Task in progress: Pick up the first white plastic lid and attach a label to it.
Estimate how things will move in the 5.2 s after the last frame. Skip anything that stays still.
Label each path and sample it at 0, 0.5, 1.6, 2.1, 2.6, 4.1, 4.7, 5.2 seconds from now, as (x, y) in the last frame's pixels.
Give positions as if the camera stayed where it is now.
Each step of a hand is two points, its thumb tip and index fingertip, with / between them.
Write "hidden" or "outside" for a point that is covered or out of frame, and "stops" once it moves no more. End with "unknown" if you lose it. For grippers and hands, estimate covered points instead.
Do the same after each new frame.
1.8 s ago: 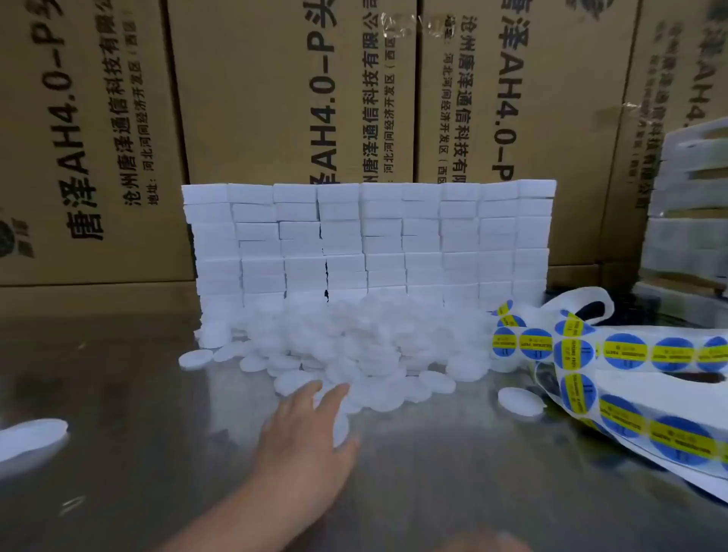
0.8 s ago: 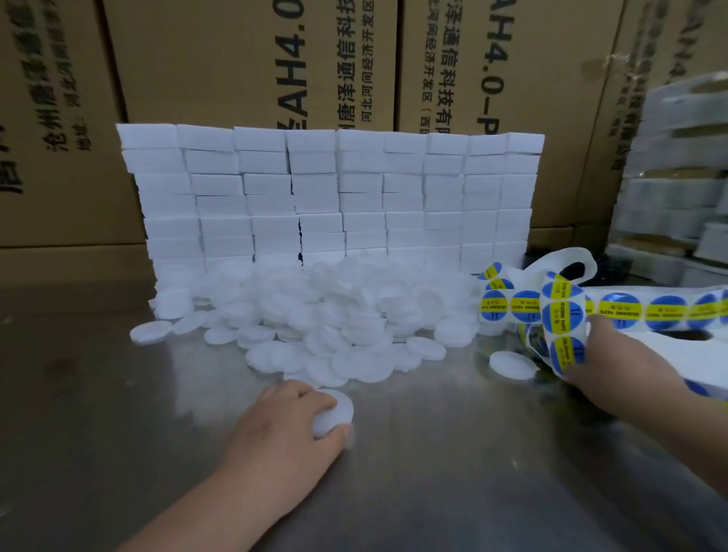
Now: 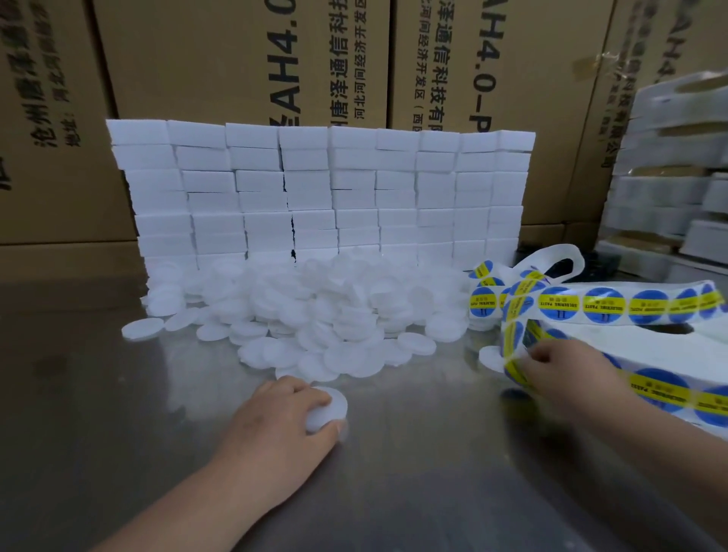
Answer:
white plastic lid: (324, 409) hidden (333, 401) (336, 406) (338, 407) (357, 402) (355, 399) (327, 374)
strip of blue and yellow labels: (518, 330) (357, 364) (600, 301) (606, 307) (600, 423) (576, 298) (533, 261) (396, 413)
left hand: (347, 404)/(340, 374) (243, 345)/(258, 336) (360, 412)/(340, 349) (361, 406)/(341, 351) (362, 409)/(344, 356) (361, 378)/(368, 404) (358, 397)/(367, 407) (312, 387)/(355, 367)
right hand: (517, 354)/(530, 377) (332, 396)/(348, 414) (603, 302)/(615, 322) (643, 411)/(664, 421) (605, 430)/(602, 447) (552, 338)/(563, 313) (534, 255)/(528, 240) (421, 389)/(390, 399)

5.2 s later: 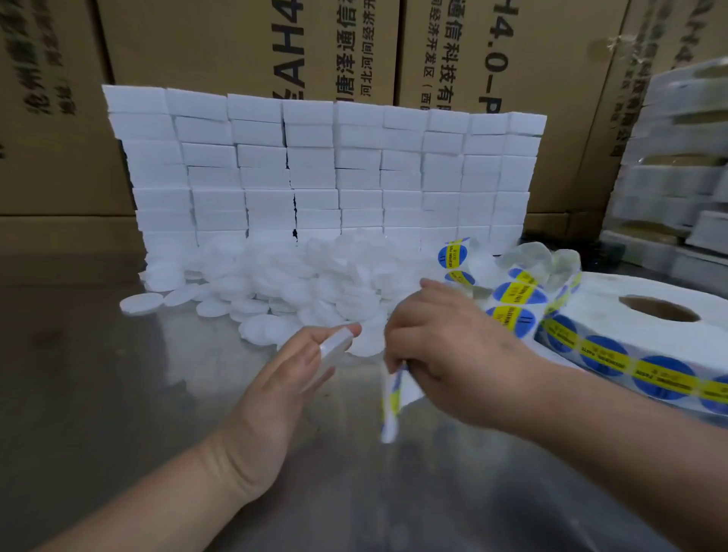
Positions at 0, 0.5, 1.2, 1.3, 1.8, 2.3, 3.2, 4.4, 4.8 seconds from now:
white plastic lid: (334, 344) (348, 368) (365, 398) (351, 377) (317, 361) (285, 345) hidden (312, 364) (311, 361)
strip of blue and yellow labels: (400, 389) (366, 394) (451, 297) (454, 260) (406, 329) (444, 280) (386, 316) (376, 317) (372, 309)
round blue and yellow label: hidden hidden (445, 299) (442, 260) (358, 359) (399, 297) (335, 339) (329, 341) (335, 332)
round blue and yellow label: hidden hidden hidden hidden (404, 329) (443, 279) (382, 319) (371, 323) (365, 317)
left hand: (319, 357)/(361, 341) (340, 359)/(333, 360) (408, 450)/(378, 373) (389, 405)/(360, 356) (356, 372)/(315, 340) (309, 328)/(291, 329) (291, 352)/(314, 338) (350, 354)/(339, 322) (343, 348)/(343, 318)
right hand: (427, 366)/(396, 375) (396, 330)/(380, 325) (464, 294)/(477, 310) (465, 267)/(483, 285) (371, 358)/(360, 360) (412, 303)/(406, 313) (350, 337)/(353, 343) (347, 335)/(342, 343) (351, 343)/(341, 346)

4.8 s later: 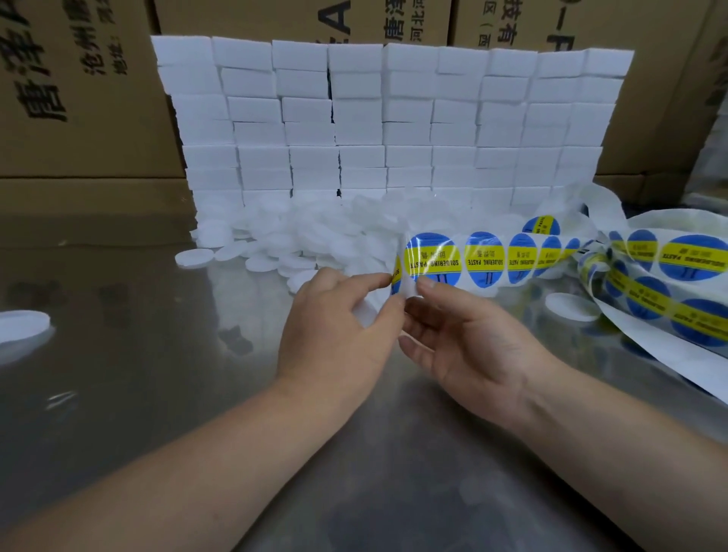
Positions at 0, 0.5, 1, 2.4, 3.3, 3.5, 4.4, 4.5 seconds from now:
white plastic lid: (369, 308) (345, 300) (372, 316) (338, 300) (338, 301) (338, 299) (327, 290) (326, 289)
strip of blue and yellow labels: (432, 259) (409, 267) (438, 305) (431, 317) (463, 341) (464, 344) (452, 335) (449, 337)
round blue and yellow label: (397, 277) (366, 280) (393, 276) (382, 286) (402, 284) (402, 283) (407, 275) (401, 278)
round blue and yellow label: (432, 259) (408, 266) (439, 305) (446, 330) (464, 341) (466, 345) (454, 336) (450, 338)
left hand: (406, 294)/(402, 266) (369, 279)/(377, 271) (386, 299)/(385, 266) (364, 278)/(365, 309) (383, 279)/(365, 310) (383, 276)/(365, 303) (319, 276)/(338, 255) (319, 292)/(335, 269)
right hand: (416, 287)/(404, 290) (407, 276)/(408, 336) (422, 293)/(429, 297) (448, 300)/(446, 323) (444, 251)/(432, 313) (446, 251)/(436, 319) (431, 268)/(427, 289) (425, 271)/(421, 294)

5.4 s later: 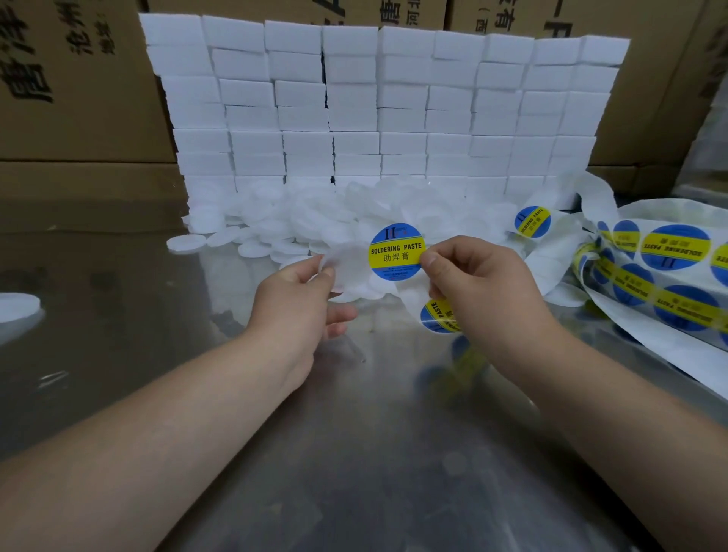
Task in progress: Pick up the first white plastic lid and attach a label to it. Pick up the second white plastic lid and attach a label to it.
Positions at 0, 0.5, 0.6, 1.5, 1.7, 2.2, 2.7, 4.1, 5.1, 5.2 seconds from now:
white plastic lid: (347, 267) (342, 273) (363, 276) (371, 273) (375, 274) (377, 277) (376, 278) (388, 303) (336, 341) (336, 341)
strip of blue and yellow labels: (439, 314) (443, 309) (443, 310) (424, 327) (424, 328) (424, 331) (425, 331) (425, 338) (396, 270) (398, 274)
round blue and yellow label: (397, 252) (408, 240) (409, 240) (376, 275) (379, 275) (380, 278) (380, 279) (391, 303) (341, 340) (341, 340)
round blue and yellow label: (440, 315) (444, 310) (444, 311) (426, 330) (427, 330) (427, 333) (427, 334) (423, 340) (384, 258) (370, 251)
left hand: (326, 260)/(332, 251) (328, 267)/(346, 254) (333, 280)/(355, 260) (350, 253)/(351, 235) (359, 255)/(354, 235) (365, 260)/(362, 236) (364, 262)/(362, 236) (377, 252)/(386, 280) (347, 243)/(341, 282) (334, 235)/(339, 271)
right hand: (419, 247)/(417, 269) (431, 238)/(424, 259) (432, 237)/(425, 260) (399, 267)/(396, 288) (401, 265)/(400, 288) (399, 265)/(402, 290) (399, 265)/(402, 290) (398, 252)/(414, 307) (389, 262)/(420, 228) (387, 275)/(413, 263)

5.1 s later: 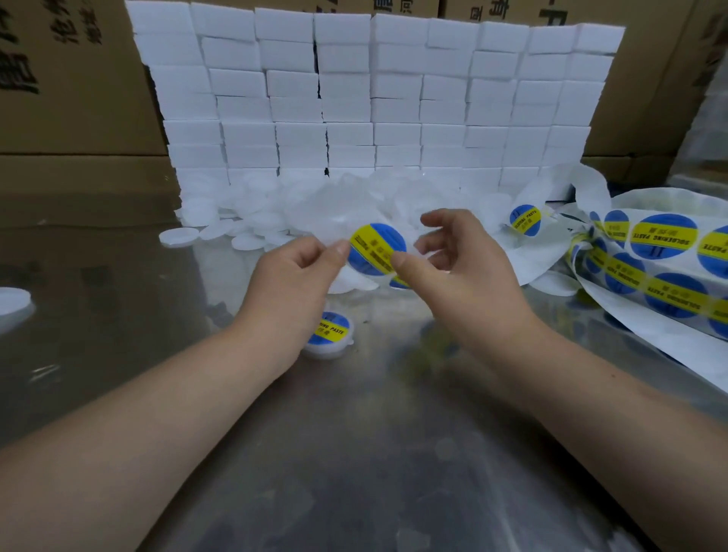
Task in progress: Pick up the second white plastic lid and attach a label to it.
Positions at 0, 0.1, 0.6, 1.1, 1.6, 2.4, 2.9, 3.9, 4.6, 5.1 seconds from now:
white plastic lid: (338, 282) (338, 282) (337, 290) (336, 296) (329, 263) (354, 282) (306, 256) (328, 259) (325, 265) (343, 275)
strip of blue and yellow labels: (389, 259) (391, 264) (420, 260) (407, 270) (404, 272) (402, 289) (411, 290) (433, 307) (420, 310) (407, 321)
round blue and yellow label: (377, 248) (362, 241) (403, 216) (378, 231) (376, 232) (385, 267) (346, 241) (395, 260) (375, 251) (354, 276)
left hand: (340, 234)/(334, 272) (327, 226)/(332, 261) (330, 290)/(344, 301) (322, 297)/(333, 306) (328, 250)/(319, 279) (392, 281)/(389, 249) (331, 232)/(332, 244) (373, 255)/(341, 224) (317, 219)/(337, 209) (331, 218)/(370, 227)
right hand: (382, 252)/(412, 217) (379, 265)/(405, 253) (429, 259)/(445, 276) (425, 277)/(431, 279) (408, 269)/(426, 288) (393, 282)/(382, 282) (413, 259)/(411, 272) (423, 220)/(407, 275) (401, 249)/(393, 269) (377, 265)/(372, 290)

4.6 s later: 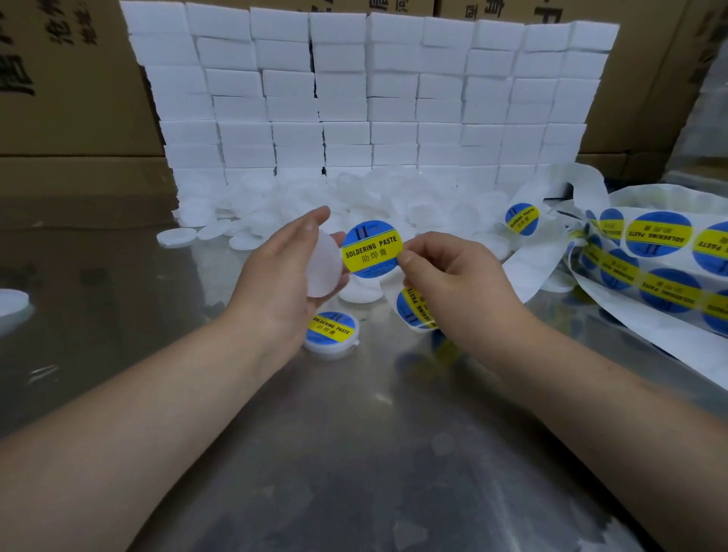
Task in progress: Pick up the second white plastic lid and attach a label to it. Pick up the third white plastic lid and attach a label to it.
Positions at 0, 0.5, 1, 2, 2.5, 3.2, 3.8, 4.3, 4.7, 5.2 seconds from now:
white plastic lid: (322, 264) (338, 274) (347, 277) (350, 278) (351, 279) (353, 272) (317, 313) (352, 339) stops
white plastic lid: (361, 290) (361, 290) (361, 290) (361, 290) (361, 290) (361, 290) (361, 290) (361, 290) (354, 305) (351, 293)
strip of blue and yellow labels: (416, 307) (403, 319) (402, 321) (402, 322) (401, 323) (398, 322) (421, 297) (408, 297) (412, 294) (400, 280)
round blue and yellow label: (372, 249) (351, 274) (352, 279) (355, 280) (356, 281) (354, 272) (318, 311) (352, 335) stops
left hand: (314, 218)/(334, 208) (327, 217)/(367, 226) (373, 258)/(374, 223) (376, 255)/(377, 225) (375, 254)/(381, 226) (368, 233)/(373, 225) (303, 280)/(303, 293) (342, 281)/(366, 277) (343, 299)/(351, 312) (359, 283)/(335, 300)
right hand: (398, 247)/(390, 267) (373, 263)/(369, 288) (373, 263)/(373, 291) (374, 260)/(381, 294) (372, 262)/(382, 294) (368, 254)/(391, 302) (424, 248)/(409, 259) (421, 282)/(385, 253) (416, 268)/(424, 224) (404, 248)/(423, 280)

